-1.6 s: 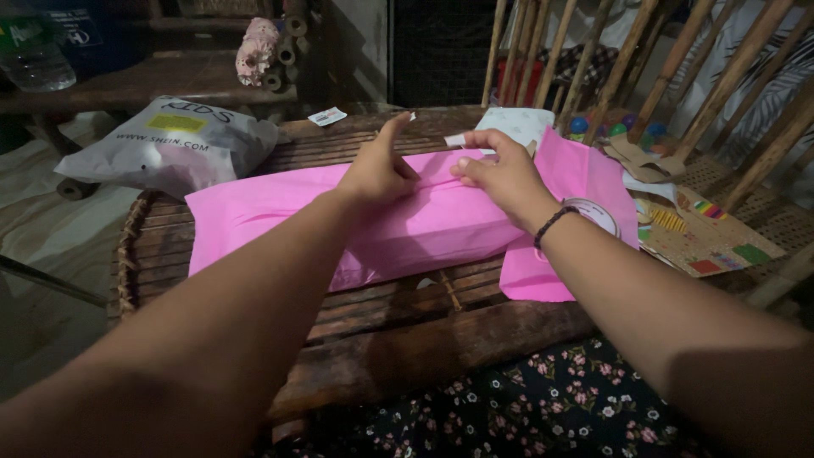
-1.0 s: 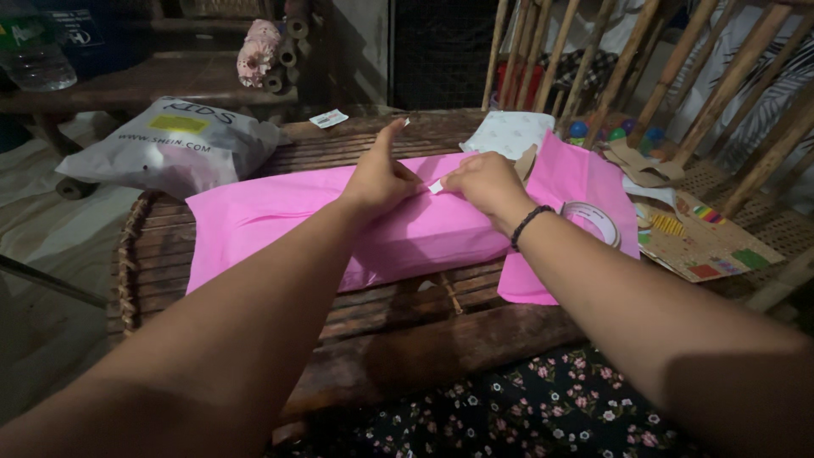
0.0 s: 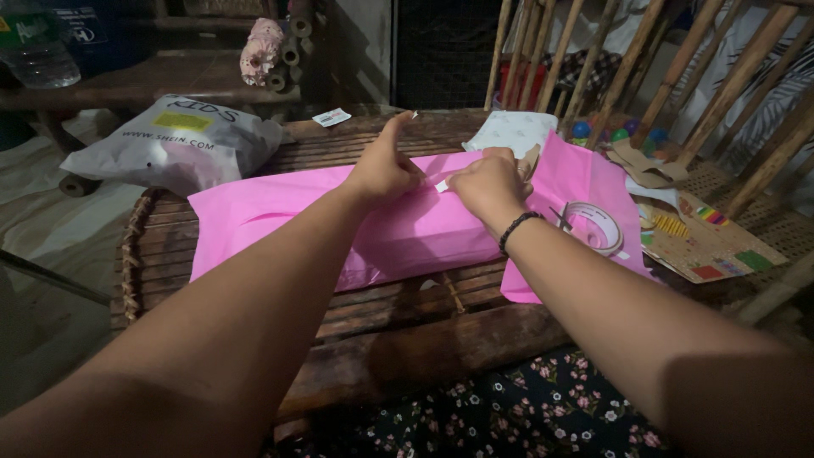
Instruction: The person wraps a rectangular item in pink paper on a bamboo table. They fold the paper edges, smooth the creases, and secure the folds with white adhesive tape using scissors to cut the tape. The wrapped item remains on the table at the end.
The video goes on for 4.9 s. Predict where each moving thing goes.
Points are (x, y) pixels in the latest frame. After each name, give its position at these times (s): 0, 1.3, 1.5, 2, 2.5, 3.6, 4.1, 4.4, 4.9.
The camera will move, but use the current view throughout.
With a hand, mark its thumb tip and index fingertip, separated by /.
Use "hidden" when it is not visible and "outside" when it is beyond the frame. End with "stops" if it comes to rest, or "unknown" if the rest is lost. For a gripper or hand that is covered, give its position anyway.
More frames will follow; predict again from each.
right hand: (447, 182)/(464, 178) (444, 191)/(495, 174) (439, 195)/(492, 162) (446, 193)/(467, 175) (441, 191)/(462, 167) (458, 183)/(468, 178) (443, 187)/(448, 180) (446, 190)/(453, 185) (451, 200)/(446, 188)

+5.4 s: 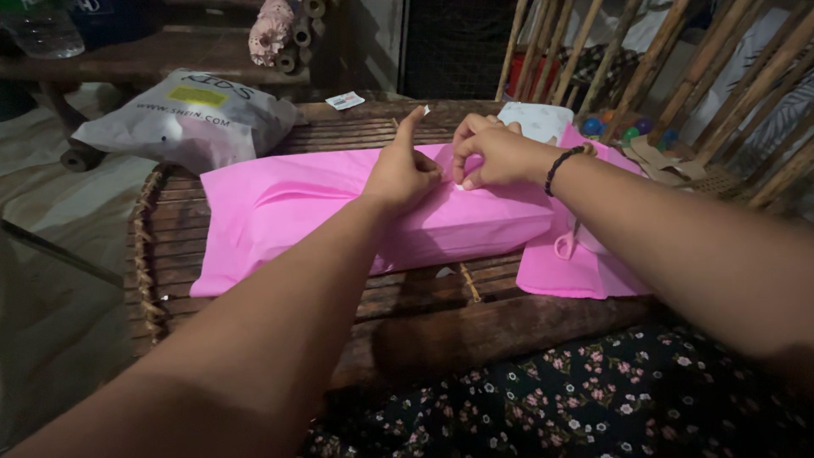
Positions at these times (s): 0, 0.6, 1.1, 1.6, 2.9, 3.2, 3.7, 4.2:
small piece of white tape: (426, 109) (426, 110) (427, 111) (427, 111) (429, 112) (430, 112) (437, 112) (444, 114)
right hand: (468, 193)/(461, 182) (466, 194)/(463, 184) (467, 194)/(458, 183) (466, 194)/(461, 183) (469, 196)/(461, 187) (466, 192)/(466, 186) (570, 170)/(575, 180) (487, 143)/(505, 144)

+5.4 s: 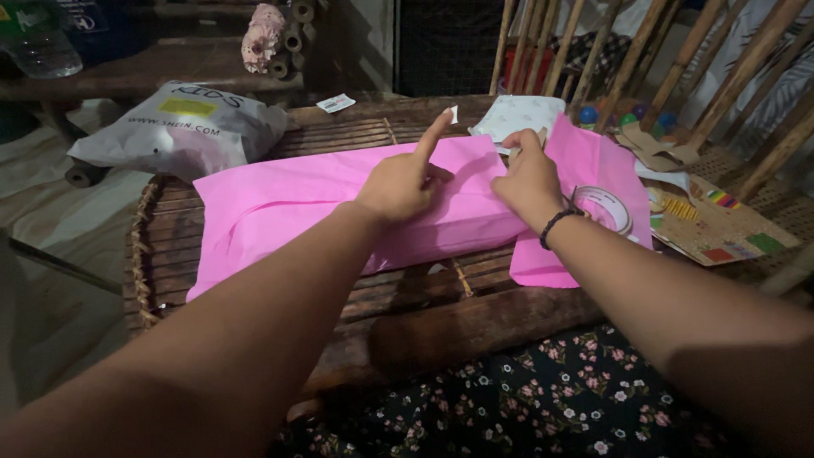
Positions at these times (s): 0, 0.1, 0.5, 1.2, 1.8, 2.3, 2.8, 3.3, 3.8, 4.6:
pink paper wrapped around a box: (382, 219) (381, 219) (377, 218) (363, 222) (363, 222) (369, 215) (371, 216) (371, 218) (368, 217) (375, 211)
small piece of white tape: (454, 114) (449, 113) (396, 88) (215, 115) (282, 161) (321, 125) (304, 134) (299, 139) (301, 145) (413, 121)
left hand: (430, 189)/(444, 109) (430, 189)/(439, 109) (412, 179)/(383, 88) (261, 175)/(220, 119) (268, 187)/(279, 171) (232, 207)/(194, 177) (215, 199)/(221, 219) (208, 211)/(193, 205) (213, 210)/(211, 213) (297, 227)/(302, 195)
right hand: (499, 178)/(508, 145) (501, 169)/(501, 144) (443, 188)/(443, 185) (348, 169)/(341, 158) (302, 154)/(300, 158) (327, 136)/(331, 129) (336, 205)/(316, 137) (337, 210)/(312, 145) (339, 217)/(312, 148) (426, 195)/(423, 127)

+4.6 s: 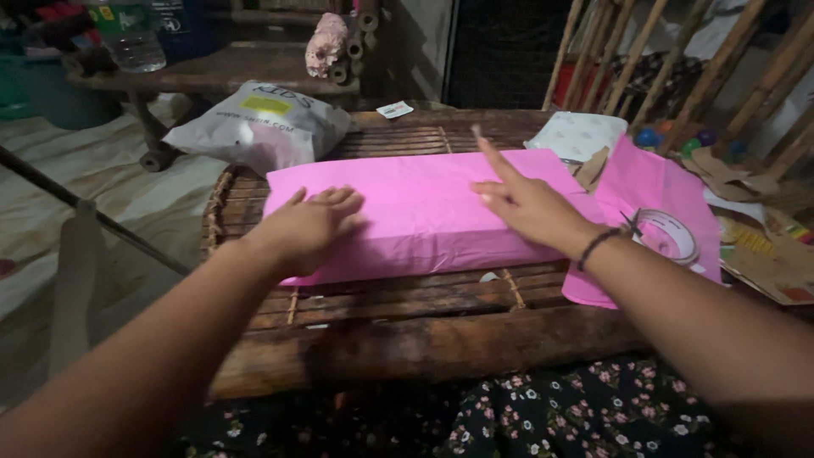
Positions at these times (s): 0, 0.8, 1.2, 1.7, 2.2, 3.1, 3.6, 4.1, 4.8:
small piece of white tape: (476, 130) (359, 102) (373, 96) (380, 128) (367, 185) (365, 200) stops
left hand: (356, 222)/(360, 193) (329, 196)/(334, 164) (337, 197)/(339, 175) (333, 183)/(333, 177) (329, 178)/(331, 161) (338, 193)/(337, 160) (336, 186)/(339, 160) (333, 188)/(326, 177) (337, 198)/(346, 193)
right hand: (482, 202)/(485, 136) (381, 201)/(374, 111) (384, 182)/(383, 103) (385, 151)/(390, 133) (375, 180)/(381, 184) (371, 202)/(395, 187) (361, 205)/(392, 175) (395, 191)/(398, 179) (368, 205)/(368, 194)

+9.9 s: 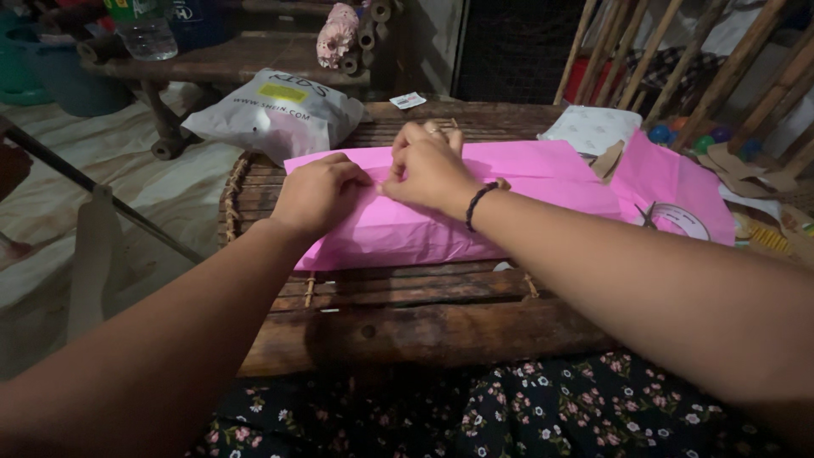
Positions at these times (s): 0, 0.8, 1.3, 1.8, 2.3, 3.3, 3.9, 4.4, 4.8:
left hand: (361, 185)/(365, 183) (363, 187)/(364, 185) (352, 186)/(357, 181) (348, 191)/(357, 186) (352, 192)/(360, 187) (348, 200)/(357, 190) (360, 191)/(362, 190) (401, 206)/(375, 199) (394, 178)/(367, 184)
right hand: (386, 191)/(404, 189) (410, 164)/(416, 169) (700, 93)/(702, 88) (423, 189)/(415, 167) (418, 178)/(417, 175) (431, 195)/(406, 191) (408, 219)/(413, 191) (441, 200)/(455, 185) (491, 171)/(495, 160)

